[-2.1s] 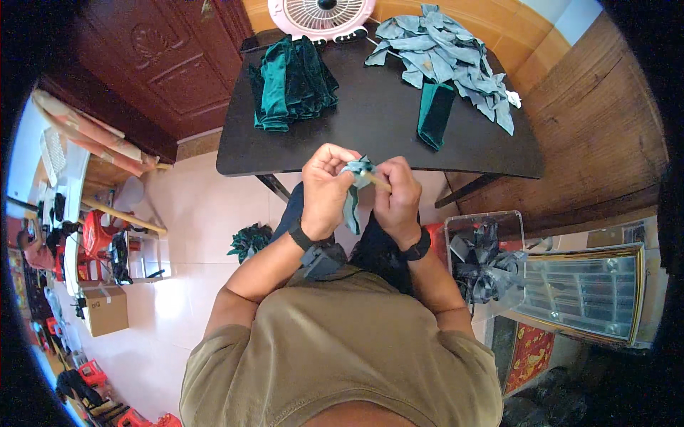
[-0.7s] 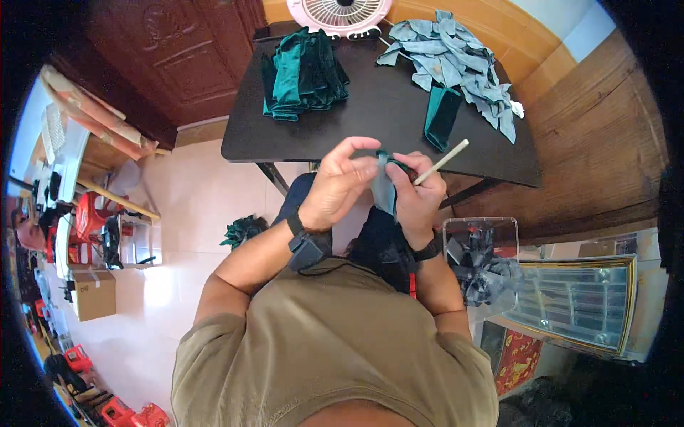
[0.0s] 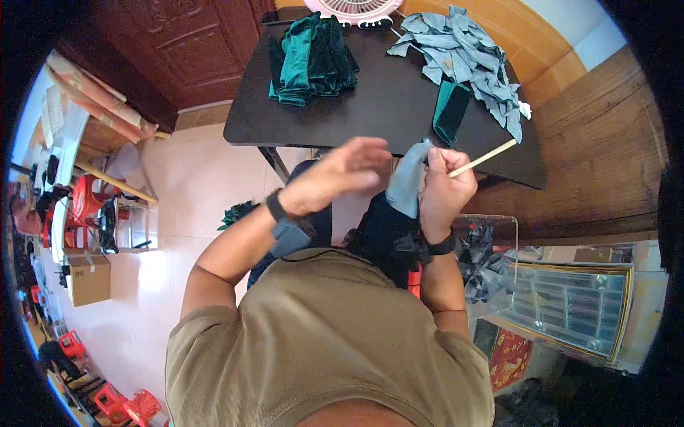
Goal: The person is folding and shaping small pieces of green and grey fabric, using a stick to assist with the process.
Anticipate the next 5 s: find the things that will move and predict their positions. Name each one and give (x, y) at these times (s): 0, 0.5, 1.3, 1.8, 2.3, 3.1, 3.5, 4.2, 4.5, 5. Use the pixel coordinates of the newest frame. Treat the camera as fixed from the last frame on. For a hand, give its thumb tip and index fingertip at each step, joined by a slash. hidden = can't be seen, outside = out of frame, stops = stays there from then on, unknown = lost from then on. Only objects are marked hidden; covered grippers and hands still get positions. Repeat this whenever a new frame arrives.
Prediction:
wooden stick: (462, 170) (465, 181) (426, 168) (418, 169) (421, 176) (388, 206) (387, 205) (392, 183) (417, 170) (441, 183)
green velvet sleeve with grey backing: (407, 181) (380, 166) (389, 165) (399, 160) (392, 170) (380, 168) (381, 167) (381, 186) (377, 184) (400, 181)
left hand: (377, 177)/(385, 148) (353, 146)/(353, 156) (388, 183)/(381, 168) (384, 171)/(378, 165) (380, 173)/(379, 162) (372, 161)/(365, 160) (376, 165)/(377, 154) (379, 180)/(396, 168) (375, 164)/(389, 167) (376, 168)/(391, 169)
right hand: (433, 152)/(433, 159) (434, 183)/(438, 179) (396, 164)/(396, 164) (398, 166)/(402, 170) (397, 166)/(401, 170) (377, 187)/(383, 189) (379, 184)/(386, 187) (397, 164)/(402, 166) (396, 168)/(399, 169) (407, 166)/(410, 174)

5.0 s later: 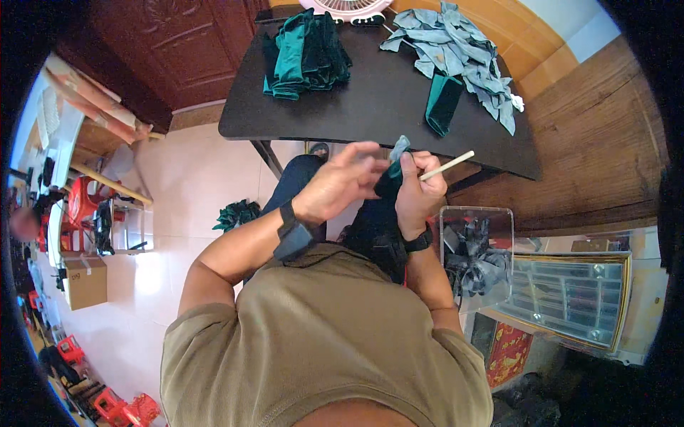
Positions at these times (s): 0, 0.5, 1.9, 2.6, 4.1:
wooden stick: (435, 172) (452, 174) (389, 187) (378, 179) (390, 185)
green velvet sleeve with grey backing: (393, 171) (389, 170) (339, 153) (357, 162) (368, 162)
left hand: (369, 157)/(384, 159) (354, 163)/(356, 154) (326, 130)/(347, 129) (363, 154)/(373, 154) (356, 134)/(364, 129)
right hand: (401, 156)/(404, 163) (433, 159)/(432, 174) (392, 187)/(397, 194) (381, 183)/(383, 188) (386, 192)/(381, 190)

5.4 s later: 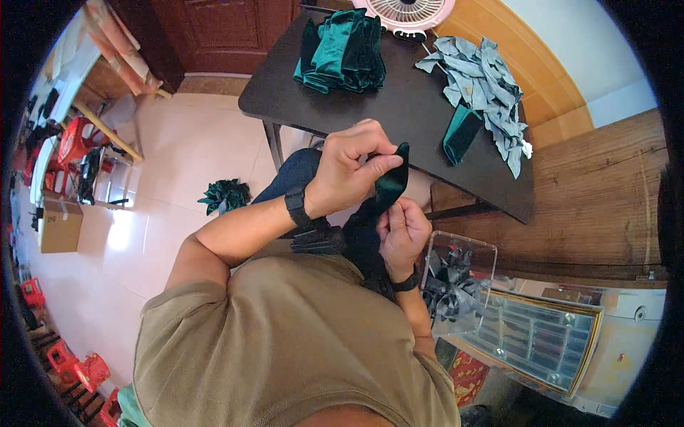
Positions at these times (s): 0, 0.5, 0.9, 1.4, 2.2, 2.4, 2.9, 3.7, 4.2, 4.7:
wooden stick: hidden hidden hidden hidden hidden hidden hidden hidden (433, 209) (435, 154)
green velvet sleeve with grey backing: (391, 181) (376, 153) (397, 176) (406, 180) (392, 176) (399, 178) (396, 181) (397, 192) (375, 145) (389, 170)
left hand: (397, 162)/(390, 155) (403, 235)/(405, 227) (393, 150)/(395, 130) (410, 181)/(405, 178) (402, 150)/(393, 162) (407, 163)/(398, 169) (416, 152)/(418, 148) (407, 177)/(395, 172) (387, 133)/(384, 140) (377, 136)/(386, 115)
right hand: (394, 204)/(386, 203) (402, 203)/(401, 198) (403, 197)/(399, 195) (395, 202)/(392, 202) (399, 198)/(392, 201) (406, 199)/(398, 203) (404, 200)/(396, 204) (397, 204)/(387, 210) (415, 221)/(421, 220) (399, 147)/(405, 154)

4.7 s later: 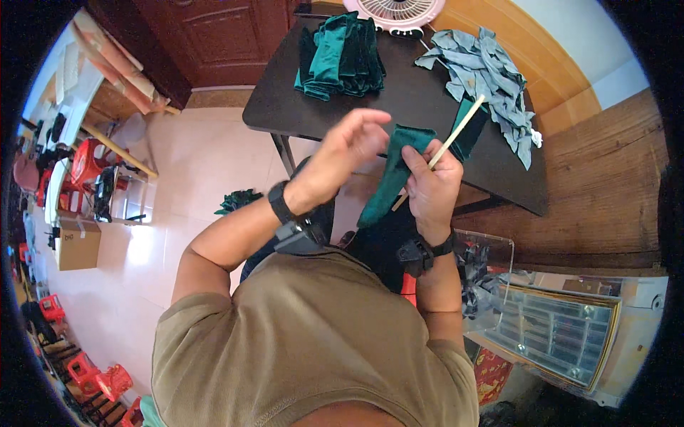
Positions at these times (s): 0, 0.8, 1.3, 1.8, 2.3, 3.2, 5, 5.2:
wooden stick: (439, 154) (469, 169) (515, 102) (535, 80) (463, 142) (460, 160) (429, 182) (403, 187)
green velvet sleeve with grey backing: (394, 174) (367, 53) (389, 76) stops
green velvet sleeve with grey backing: hidden hidden hidden (515, 92) (424, 140) (420, 168) (404, 174) (401, 173)
left hand: (380, 141)/(387, 118) (356, 52)/(348, 28) (361, 84)/(364, 57) (383, 86)/(388, 73) (425, 122)/(430, 113) (416, 168)/(409, 176) (397, 177)/(391, 172) (391, 175)/(386, 167)
right hand: (403, 149)/(410, 156) (453, 154)/(450, 154) (503, 106)/(506, 107) (520, 75)/(522, 80) (445, 145)/(438, 152) (437, 160)/(428, 164) (413, 183)/(416, 182) (407, 188)/(411, 185)

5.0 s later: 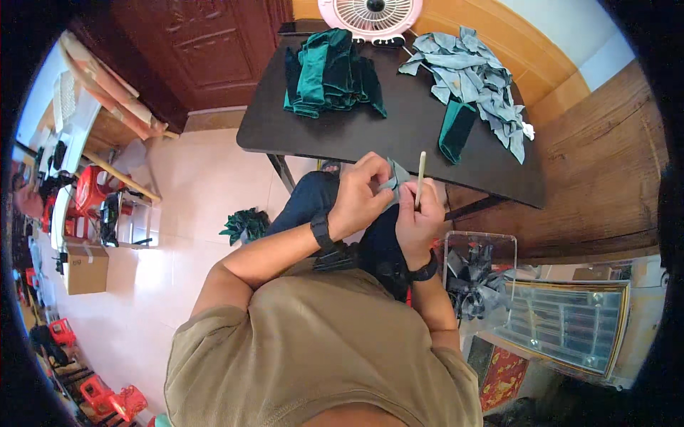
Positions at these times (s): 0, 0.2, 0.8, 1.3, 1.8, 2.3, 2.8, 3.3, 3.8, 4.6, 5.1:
wooden stick: (419, 187) (394, 195) (419, 198) (390, 224) (400, 197) (414, 195) (417, 194) (417, 198) (415, 193) (400, 199) (420, 201)
green velvet sleeve with grey backing: (394, 181) (391, 181) (386, 184) (382, 196) (378, 204) (376, 207) (383, 210) (379, 206) (391, 212) (383, 210) (390, 203)
left hand: (388, 185)/(382, 181) (382, 183)/(376, 177) (391, 182)/(392, 174) (384, 179)/(379, 180) (389, 181)/(385, 165) (395, 178)/(395, 169) (389, 180)/(387, 169) (384, 180)/(383, 169) (387, 186)/(388, 174) (384, 204)/(391, 180) (380, 205)/(393, 188)
right hand: (403, 189)/(407, 188) (397, 194)/(401, 192) (398, 191)/(407, 187) (390, 200)/(396, 198) (394, 195)/(401, 192) (399, 193)/(404, 195) (398, 196)/(402, 201) (389, 200)/(401, 196) (407, 192)/(409, 196) (398, 203)/(403, 204) (398, 214)/(401, 216)

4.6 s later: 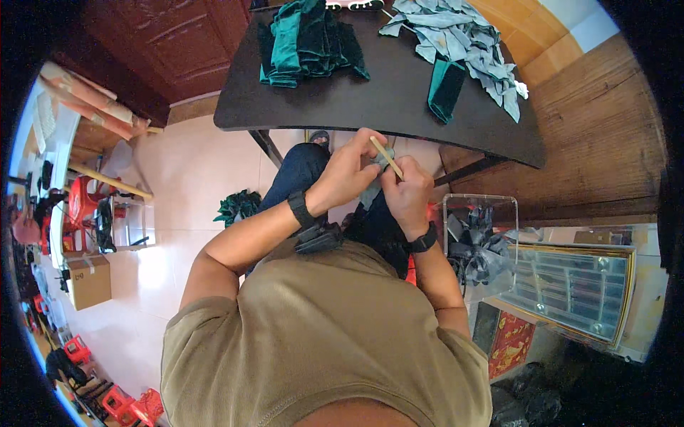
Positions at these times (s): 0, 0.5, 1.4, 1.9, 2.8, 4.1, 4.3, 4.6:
wooden stick: (392, 163) (414, 165) (378, 202) (461, 179) (438, 188) (427, 163) (426, 164) (413, 169)
green velvet sleeve with grey backing: (375, 176) (381, 168) (380, 177) (388, 174) (390, 153) (380, 172) (388, 169) (385, 166)
left hand: (376, 170)/(380, 144) (372, 171)/(384, 152) (383, 168)/(378, 173) (380, 164)/(377, 176) (383, 172)/(378, 157) (379, 164)/(378, 158) (383, 171)/(377, 157) (376, 175)/(374, 165)
right hand: (391, 168)/(396, 169) (391, 179)/(395, 181) (389, 187)/(390, 174) (438, 167)/(437, 168) (407, 175)/(415, 173) (393, 167)/(391, 172) (394, 167)/(395, 171) (388, 171)/(390, 173)

